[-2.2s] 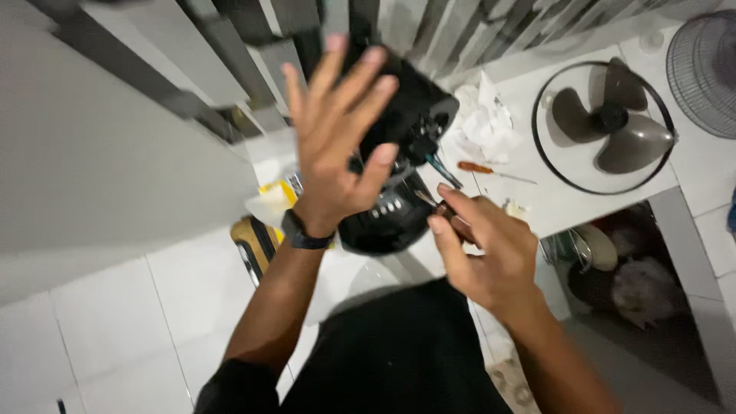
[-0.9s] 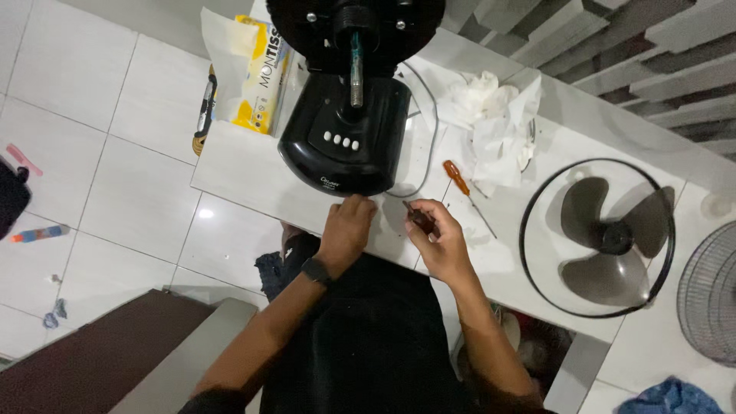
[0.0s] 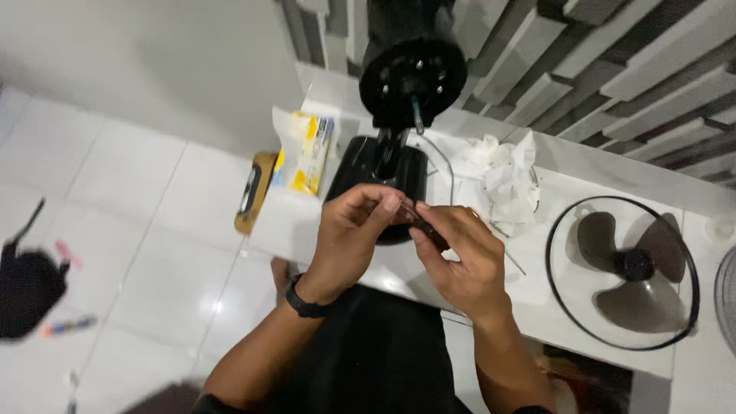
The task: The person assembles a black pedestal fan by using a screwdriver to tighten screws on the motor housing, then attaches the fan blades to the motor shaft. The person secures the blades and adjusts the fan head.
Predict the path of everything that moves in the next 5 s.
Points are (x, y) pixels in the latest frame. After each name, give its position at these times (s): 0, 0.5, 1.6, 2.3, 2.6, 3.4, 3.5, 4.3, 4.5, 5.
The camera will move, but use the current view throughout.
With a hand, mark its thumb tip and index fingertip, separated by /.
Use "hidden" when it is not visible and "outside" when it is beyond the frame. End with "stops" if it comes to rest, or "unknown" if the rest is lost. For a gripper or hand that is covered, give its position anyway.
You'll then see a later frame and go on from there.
black fan body: (400, 113) (400, 113) (400, 113) (400, 113) (402, 105) (401, 90) (400, 90) (406, 86) stops
stubby brown screwdriver: (428, 229) (387, 193) (412, 157) (421, 159) (413, 148) (421, 121) (422, 118) (430, 113) (432, 113) (448, 112)
small metal screw: (403, 204) (384, 165) (408, 127) (407, 126) (406, 118) (407, 96) (408, 93) (418, 86) (420, 86) (424, 87)
left hand: (393, 198)/(404, 196) (379, 158)/(389, 164) (403, 136)/(423, 139) (374, 139)/(340, 60) (373, 106)/(365, 29) (357, 85)/(378, 50) (361, 81)/(397, 68) (365, 77)/(400, 68) (368, 76)/(394, 61) (377, 91)/(367, 61)
right hand: (413, 230)/(420, 203) (371, 194)/(395, 175) (400, 153)/(419, 145) (406, 156)/(429, 147) (398, 142)/(418, 135) (404, 118)/(423, 99) (406, 115)/(425, 95) (416, 114)/(436, 89) (416, 112)/(441, 102) (437, 119)/(459, 104)

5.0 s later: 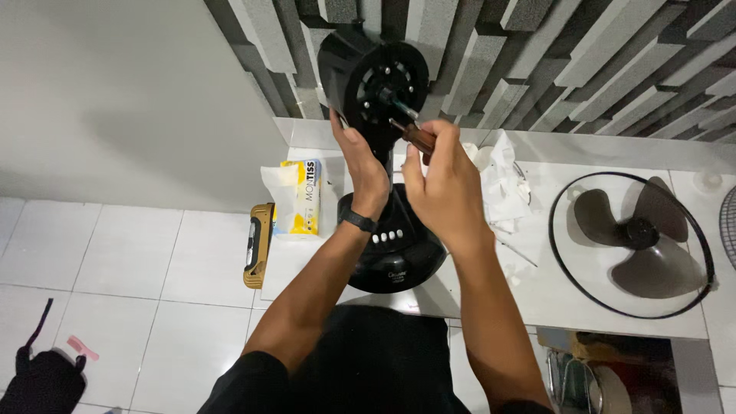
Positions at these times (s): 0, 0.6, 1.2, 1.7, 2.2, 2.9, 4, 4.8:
black fan body: (377, 121) (363, 138) (369, 145) stops
stubby brown screwdriver: (419, 138) (411, 162) (420, 181) (421, 186) (414, 178) (417, 187) stops
left hand: (348, 132)/(334, 106) (346, 161)/(321, 124) (367, 183)/(318, 110) (371, 174)/(321, 103) (370, 179)/(318, 101) (369, 182)/(319, 105) (364, 183)/(354, 81) (361, 190)/(354, 87)
right hand: (410, 147)/(426, 129) (405, 164)/(419, 157) (409, 176)/(428, 165) (412, 193)/(425, 179) (402, 188)/(428, 165) (409, 190)/(420, 185) (407, 193)/(423, 195) (398, 200)/(424, 178)

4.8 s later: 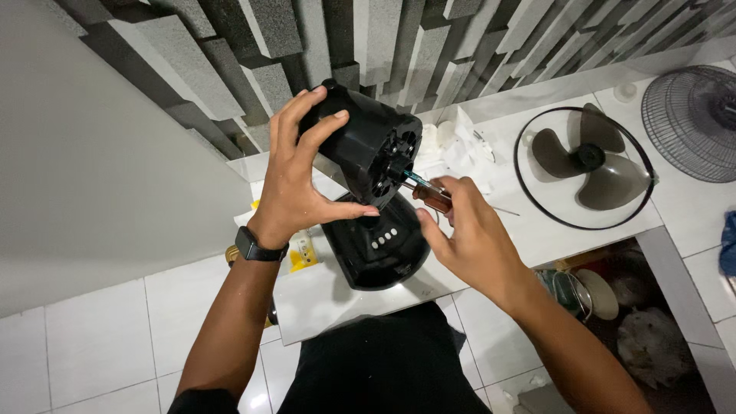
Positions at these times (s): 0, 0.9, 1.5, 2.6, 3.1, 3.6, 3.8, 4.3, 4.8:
black fan body: (370, 167) (372, 168) (371, 172) (364, 166) (367, 162) (376, 117) (373, 121) (379, 131) (392, 137)
stubby brown screwdriver: (432, 199) (430, 198) (425, 203) (403, 202) (396, 188) (413, 149) (413, 153) hidden hidden
left hand: (379, 216)/(348, 118) (380, 218)/(348, 117) (379, 216)/(351, 123) (318, 151)/(306, 112) (332, 168)/(301, 116) (388, 147)/(291, 83) (398, 145)/(294, 85) (418, 165)/(301, 106) (434, 180)/(309, 130)
right hand: (421, 215)/(438, 186) (423, 213)/(436, 198) (416, 216)/(448, 216) (370, 205)/(401, 195) (366, 193)/(377, 170) (392, 168)/(382, 140) (393, 172)/(377, 141) (404, 183)/(378, 118) (409, 135)/(392, 112)

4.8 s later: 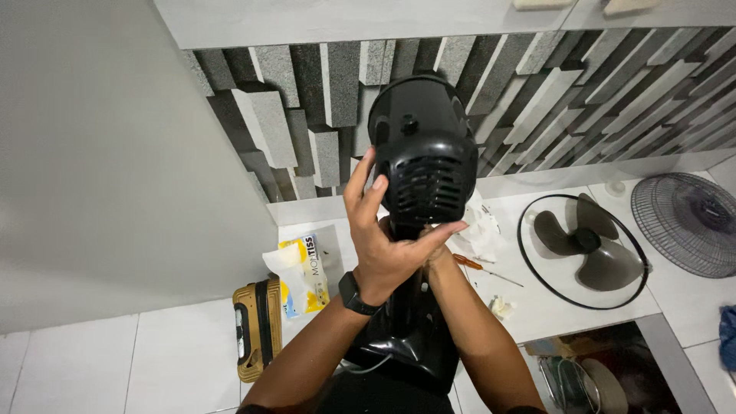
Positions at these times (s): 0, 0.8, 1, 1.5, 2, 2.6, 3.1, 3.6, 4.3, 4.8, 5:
black fan body: (423, 195) (427, 209) (423, 208) (423, 204) (422, 195) (422, 206) (411, 208) (414, 205) (432, 205) stops
left hand: (464, 231)/(381, 177) (461, 250)/(380, 184) (460, 248)/(376, 179) (453, 248)/(374, 173) (403, 198)/(381, 134) (416, 158)/(425, 141) (407, 156)/(408, 138) (416, 145)/(412, 126) (427, 149)/(440, 125) (431, 142)/(427, 128) (430, 141)/(425, 129)
right hand: (431, 198)/(415, 178) (427, 199)/(408, 183) (425, 200)/(405, 185) (419, 202)/(396, 187) (432, 224)/(396, 213) (431, 228)/(397, 215) (421, 230)/(394, 212) (417, 229)/(390, 226) (434, 231)/(401, 237) stops

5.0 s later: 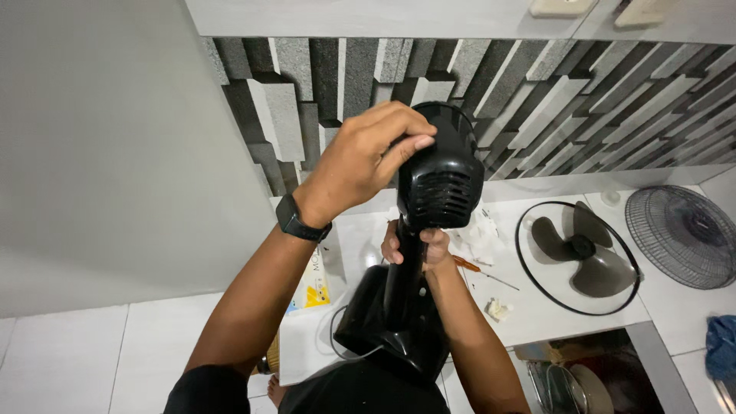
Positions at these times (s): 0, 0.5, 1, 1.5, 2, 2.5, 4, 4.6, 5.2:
black fan body: (430, 209) (427, 211) (426, 210) (428, 209) (423, 205) (406, 214) (362, 235) stops
stubby brown screwdriver: hidden hidden hidden hidden hidden hidden (486, 273) (453, 281) (453, 281)
gray power cord with plug: hidden hidden hidden hidden hidden hidden (497, 207) (504, 248) (526, 209)
crumpled white tissue: (477, 238) (477, 238) (477, 238) (477, 238) (477, 238) (477, 238) (477, 238) (511, 194) (513, 183)
left hand: (430, 144)/(426, 133) (430, 147)/(425, 135) (421, 153)/(424, 130) (424, 152)/(426, 139) (414, 147)/(420, 119) (416, 239)/(379, 162) (501, 263)/(492, 243) (472, 239)/(468, 237) (472, 213)/(463, 202)
right hand: (429, 238)/(397, 244) (425, 238)/(395, 245) (426, 235)/(397, 238) (428, 236)/(397, 239) (421, 231)/(397, 213) (395, 245)/(390, 208) (489, 248)/(498, 224) (513, 250)/(506, 243) (565, 190)/(558, 195)

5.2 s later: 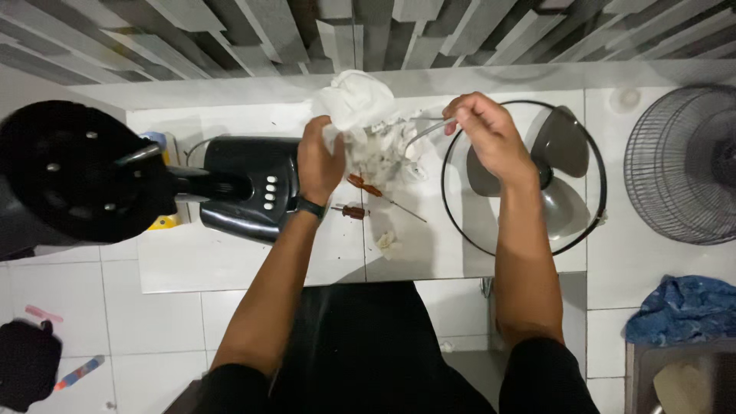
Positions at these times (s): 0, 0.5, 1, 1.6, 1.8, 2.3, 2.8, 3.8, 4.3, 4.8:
black fan body: (155, 182) (155, 182) (155, 182) (155, 182) (155, 182) (155, 182) (155, 182) (153, 166) stops
gray power cord with plug: (431, 128) (454, 47) outside outside outside (285, 124) stops
crumpled white tissue: (354, 103) (226, 136) stops
left hand: (341, 133)/(327, 116) (392, 95)/(389, 73) unknown
right hand: (461, 113)/(453, 118) (500, 46)/(532, 17) outside outside outside (209, 47)/(213, 53) (263, 204)/(256, 193) stops

